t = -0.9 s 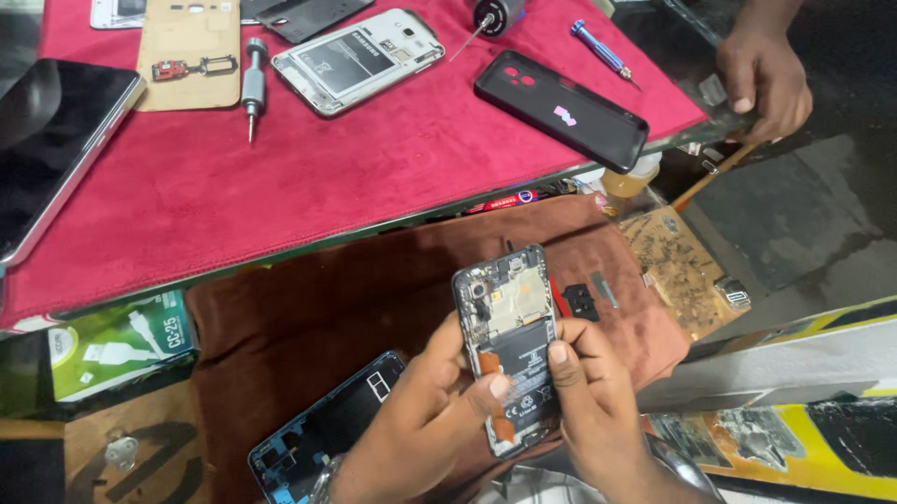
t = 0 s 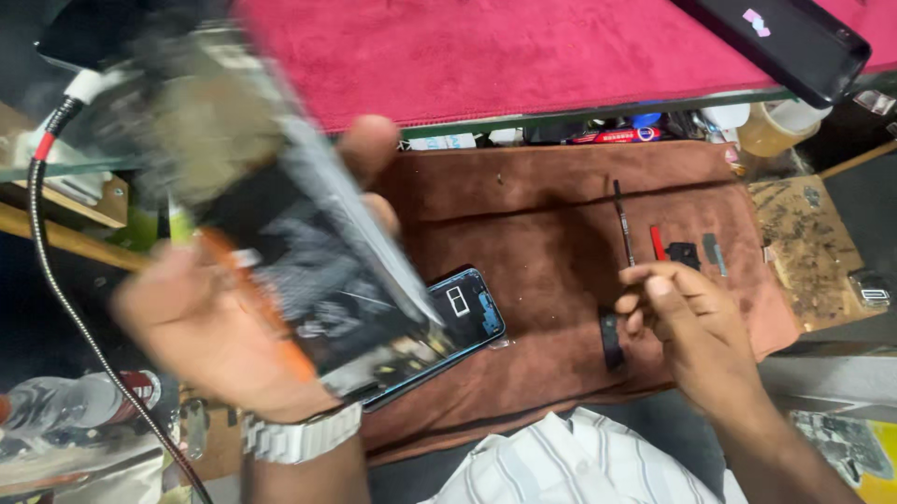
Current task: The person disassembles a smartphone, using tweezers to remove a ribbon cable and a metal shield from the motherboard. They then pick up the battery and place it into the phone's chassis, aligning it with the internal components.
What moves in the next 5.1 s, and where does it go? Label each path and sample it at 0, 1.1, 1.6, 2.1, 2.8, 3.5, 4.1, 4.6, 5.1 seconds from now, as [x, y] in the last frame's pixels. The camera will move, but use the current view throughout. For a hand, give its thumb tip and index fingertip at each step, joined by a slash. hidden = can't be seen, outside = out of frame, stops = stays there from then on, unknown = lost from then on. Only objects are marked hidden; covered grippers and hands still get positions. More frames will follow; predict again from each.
opened smartphone with exposed battery: [287, 224] [515, 258] [31, 234] [69, 218] [370, 202] [474, 225] [553, 276] [565, 277] [567, 277]
blue phone midframe: [428, 336] [428, 336] [428, 336] [397, 341] [565, 259] [567, 284] [677, 251] [587, 263] [585, 268]
left hand: [193, 256]/[283, 182] [375, 218]/[563, 215] outside/[5, 151] outside/[24, 141] [215, 206]/[405, 147] [369, 193]/[507, 167] [487, 212]/[574, 209] [492, 214]/[576, 210] [503, 215]/[584, 216]
right hand: [658, 281]/[625, 276] [686, 285]/[687, 249] [569, 295]/[574, 247] [462, 363]/[427, 281] [602, 298]/[625, 252] [602, 301]/[604, 306] [650, 328]/[709, 269] [540, 351]/[582, 258] [530, 365]/[577, 261]

